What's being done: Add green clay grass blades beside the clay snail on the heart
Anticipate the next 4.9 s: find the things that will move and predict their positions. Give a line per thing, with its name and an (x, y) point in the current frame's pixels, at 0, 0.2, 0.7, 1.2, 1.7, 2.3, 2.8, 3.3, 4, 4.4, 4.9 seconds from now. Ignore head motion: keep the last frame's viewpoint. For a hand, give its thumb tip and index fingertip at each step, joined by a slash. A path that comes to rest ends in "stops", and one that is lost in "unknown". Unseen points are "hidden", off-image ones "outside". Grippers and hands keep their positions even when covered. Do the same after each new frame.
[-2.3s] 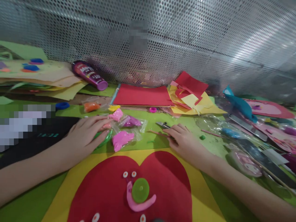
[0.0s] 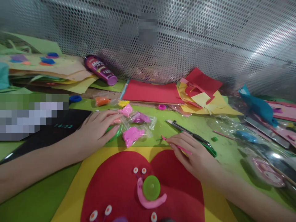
thin pink sculpting stick: (178, 146) (178, 146) (183, 146) (187, 134) (187, 141) (191, 136) (184, 131) stops
thin green clay strip: (162, 140) (162, 140) (162, 140) hidden hidden hidden (171, 132) (166, 133) (171, 134) hidden hidden
right hand: (173, 145)/(163, 143) (174, 145)/(165, 145) (179, 144)/(171, 149) (184, 135)/(176, 136) (188, 133)/(184, 143) (204, 139)/(180, 133) (197, 145)/(176, 137) (193, 152)/(169, 138) (196, 145)/(175, 139) (195, 145)/(174, 143) (197, 154)/(171, 143)

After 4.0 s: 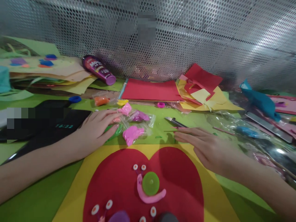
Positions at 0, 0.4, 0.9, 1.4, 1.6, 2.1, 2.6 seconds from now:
thin green clay strip: (170, 131) hidden hidden hidden hidden (179, 140) (179, 145)
right hand: (195, 141)/(174, 135) (194, 142)/(173, 139) (197, 150)/(171, 140) (198, 150)/(171, 141) (197, 153)/(168, 139) (183, 137)/(177, 139) (177, 143)/(180, 149)

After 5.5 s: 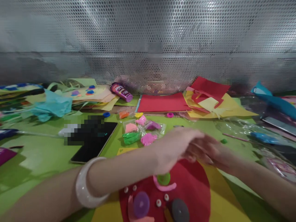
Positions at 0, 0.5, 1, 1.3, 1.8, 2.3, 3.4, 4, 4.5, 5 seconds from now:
thin green clay strip: hidden (184, 136) (189, 140) (189, 140) (187, 139) (184, 137) (186, 138) (186, 139) (188, 169) (188, 181)
left hand: (204, 134)/(218, 147) (184, 129)/(184, 135) (189, 137)/(188, 147) (189, 139)/(189, 149) (187, 138)/(186, 146) (184, 134)/(185, 140) (185, 136)/(185, 142) (185, 137)/(185, 144) (178, 138)/(182, 143) (182, 186)/(181, 190)
right hand: (185, 142)/(184, 146) (187, 136)/(190, 143) (188, 135)/(191, 143) (188, 135)/(191, 142) (189, 133)/(190, 140) (188, 133)/(183, 137) (186, 134)/(181, 137) (187, 134)/(187, 141) (187, 166)/(191, 168) (188, 178)/(187, 182)

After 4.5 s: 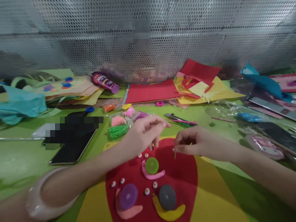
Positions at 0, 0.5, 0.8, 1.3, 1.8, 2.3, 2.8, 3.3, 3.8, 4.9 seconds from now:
thin green clay strip: (175, 154) (176, 166) (177, 170) (177, 171) (179, 175) (172, 161) (177, 167) (178, 174) (177, 173) (176, 171)
left hand: (165, 125)/(169, 130) (168, 172)/(168, 175) (170, 182)/(173, 179) (176, 184)/(179, 178) (169, 189)/(177, 188) (153, 135)/(158, 152) (156, 137)/(163, 155) (170, 183)/(176, 185) (179, 201)/(180, 184) (179, 195)/(180, 183)
right hand: (174, 152)/(179, 153) (176, 163)/(176, 166) (176, 165)/(173, 169) (177, 167)/(173, 170) (175, 170)/(172, 173) (172, 157)/(174, 160) (173, 162)/(178, 166) (177, 167)/(176, 172) (177, 167)/(179, 173) (175, 163)/(173, 163)

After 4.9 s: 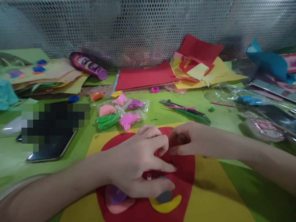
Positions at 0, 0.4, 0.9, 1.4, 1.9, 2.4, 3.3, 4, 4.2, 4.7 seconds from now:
left hand: (176, 187)/(176, 172) (175, 189)/(176, 173) (175, 184)/(179, 173) (171, 179)/(176, 171) (169, 178)/(175, 171) (164, 166)/(176, 167) (162, 158)/(173, 163) (161, 153)/(174, 155) stops
right hand: (171, 153)/(170, 152) (170, 145)/(175, 147) (168, 140)/(177, 147) (168, 142)/(178, 146) (169, 143)/(177, 146) (168, 143)/(177, 146) (168, 141)/(173, 146) stops

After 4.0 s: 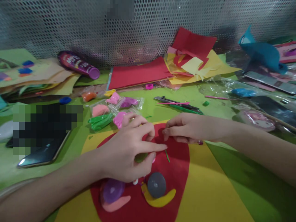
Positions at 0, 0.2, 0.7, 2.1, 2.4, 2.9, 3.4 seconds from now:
right hand: (162, 136)/(169, 142) (162, 134)/(168, 141) (161, 135)/(168, 142) (174, 140)/(168, 142) (173, 139)/(168, 142) (177, 138)/(168, 141) (168, 130)/(167, 136)

